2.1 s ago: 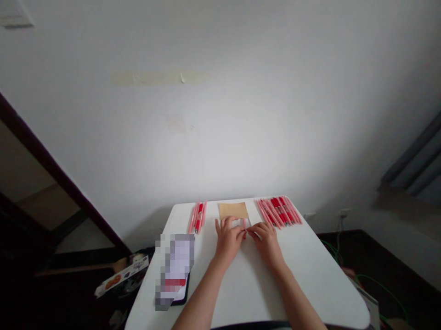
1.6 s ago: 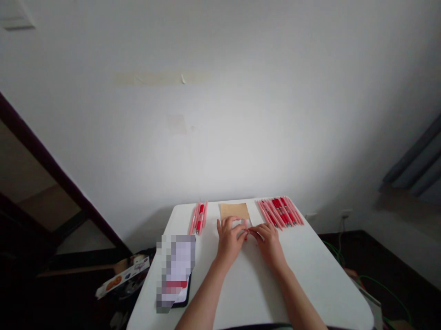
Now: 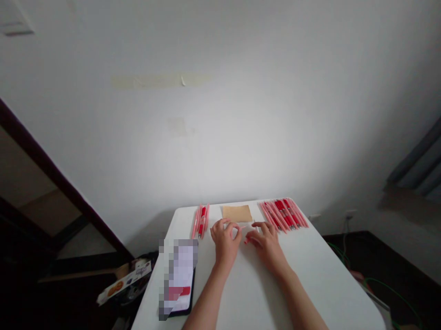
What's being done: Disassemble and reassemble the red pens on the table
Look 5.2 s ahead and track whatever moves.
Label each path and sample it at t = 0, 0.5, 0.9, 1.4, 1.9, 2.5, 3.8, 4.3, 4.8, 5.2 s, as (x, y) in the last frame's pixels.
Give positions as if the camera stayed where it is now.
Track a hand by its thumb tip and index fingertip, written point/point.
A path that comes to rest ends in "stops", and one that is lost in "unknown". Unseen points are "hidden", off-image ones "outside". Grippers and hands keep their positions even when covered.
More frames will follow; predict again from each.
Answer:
translucent red pen rear barrel: (248, 238) (253, 229) (253, 226) (256, 227) (254, 229) (252, 230) (256, 226) stops
left hand: (238, 229)/(238, 229) (236, 228)/(237, 228) (241, 231)/(241, 231) (243, 232)/(243, 232) (244, 235)/(246, 234) (246, 234)/(247, 232) (239, 235)/(239, 231) stops
right hand: (252, 237)/(247, 238) (257, 232)/(251, 228) (259, 232)/(249, 224) (263, 231)/(252, 226) (261, 232)/(250, 227) (257, 233)/(249, 229) (258, 231)/(255, 225) stops

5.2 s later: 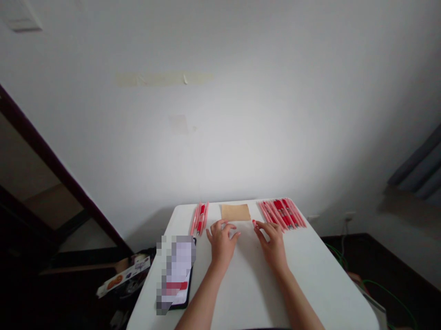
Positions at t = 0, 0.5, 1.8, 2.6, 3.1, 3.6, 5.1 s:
translucent red pen rear barrel: (256, 224) (250, 230) (240, 227) stops
thin pen ink refill: hidden hidden hidden hidden (263, 225) (263, 224) (251, 228)
left hand: (237, 235)/(236, 230) (242, 234)/(243, 228) (235, 235)/(234, 234) (236, 237)/(234, 235) (222, 229)/(223, 225) (213, 226)/(215, 223) (229, 233)/(228, 225)
right hand: (257, 229)/(255, 223) (252, 233)/(248, 228) (268, 232)/(264, 224) (273, 235)/(270, 228) (273, 233)/(269, 227) (270, 228)/(265, 222) (260, 229)/(256, 226)

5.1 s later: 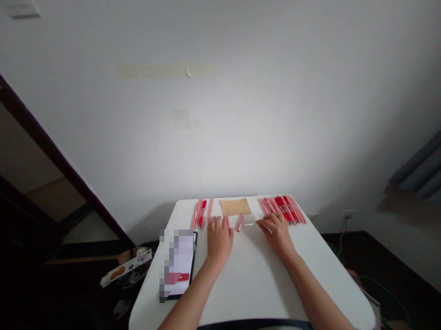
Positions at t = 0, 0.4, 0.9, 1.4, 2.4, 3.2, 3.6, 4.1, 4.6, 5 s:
translucent red pen front barrel: (227, 223) (230, 224) (227, 221) (230, 223) (238, 228) (238, 229) (237, 229) (226, 218) (223, 217) (230, 220)
translucent red pen rear barrel: (240, 223) (240, 223) (240, 223) (240, 223) (240, 223) (240, 223) (240, 223) (240, 223) (243, 227) (249, 232)
thin pen ink refill: (252, 224) (247, 231) (244, 232) (250, 221) (248, 227) (248, 227) (247, 228) (234, 211) (231, 211) (239, 215)
left hand: (230, 228)/(229, 220) (226, 227)/(226, 228) (224, 225)/(224, 226) (223, 225)/(226, 224) (232, 228)/(234, 228) (232, 228)/(234, 228) (234, 228)/(235, 228) (221, 220)/(221, 219) (219, 220)/(219, 219) (227, 224)/(228, 221)
right hand: (260, 224)/(257, 222) (255, 229)/(250, 227) (255, 230)/(246, 227) (262, 224)/(255, 222) (255, 228)/(248, 224) (256, 227)/(253, 226) (253, 228)/(250, 227) (254, 227)/(247, 217) (249, 231)/(240, 229) (252, 231)/(245, 229)

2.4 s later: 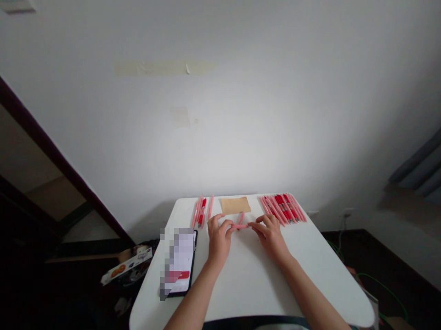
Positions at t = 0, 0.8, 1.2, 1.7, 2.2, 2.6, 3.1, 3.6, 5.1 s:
translucent red pen front barrel: (237, 226) (237, 227) (236, 227) (225, 216) (222, 216) (229, 219) (236, 217) (236, 220) (239, 225)
translucent red pen rear barrel: (240, 220) (240, 220) (240, 220) (240, 220) (242, 226) (248, 231) (253, 226) (259, 217) (253, 223)
thin pen ink refill: (247, 225) (247, 225) (246, 226) (234, 210) (231, 209) (238, 213) (245, 213) (246, 217) hidden
left hand: (231, 227)/(234, 226) (232, 226)/(233, 226) (233, 226)/(234, 226) (220, 219)/(220, 218) (218, 219)/(218, 218) (226, 222)/(227, 220) (233, 219)/(234, 217) (230, 222)/(232, 221) (235, 225)/(236, 224)
right hand: (254, 227)/(247, 223) (255, 226)/(252, 224) (252, 227)/(249, 226) (253, 225)/(246, 216) (248, 229)/(240, 227) (252, 229)/(244, 227) (256, 225)/(250, 224) (263, 221)/(258, 217) (257, 224)/(252, 221)

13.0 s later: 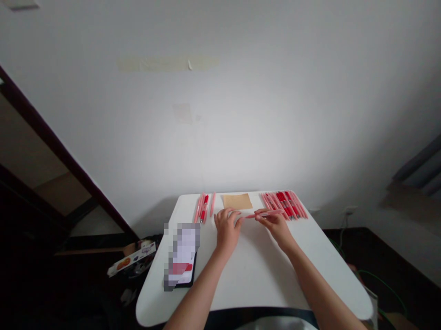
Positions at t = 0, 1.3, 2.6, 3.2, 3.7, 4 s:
translucent red pen front barrel: (249, 216) (255, 209) (246, 211) stops
translucent red pen rear barrel: (269, 214) (267, 206) (257, 207) stops
brown paper piece: (238, 202) (242, 212) stops
left hand: (241, 218)/(241, 214) (237, 223)/(239, 220) stops
right hand: (257, 216)/(256, 214) (250, 209)/(247, 211) (244, 213)/(242, 214) stops

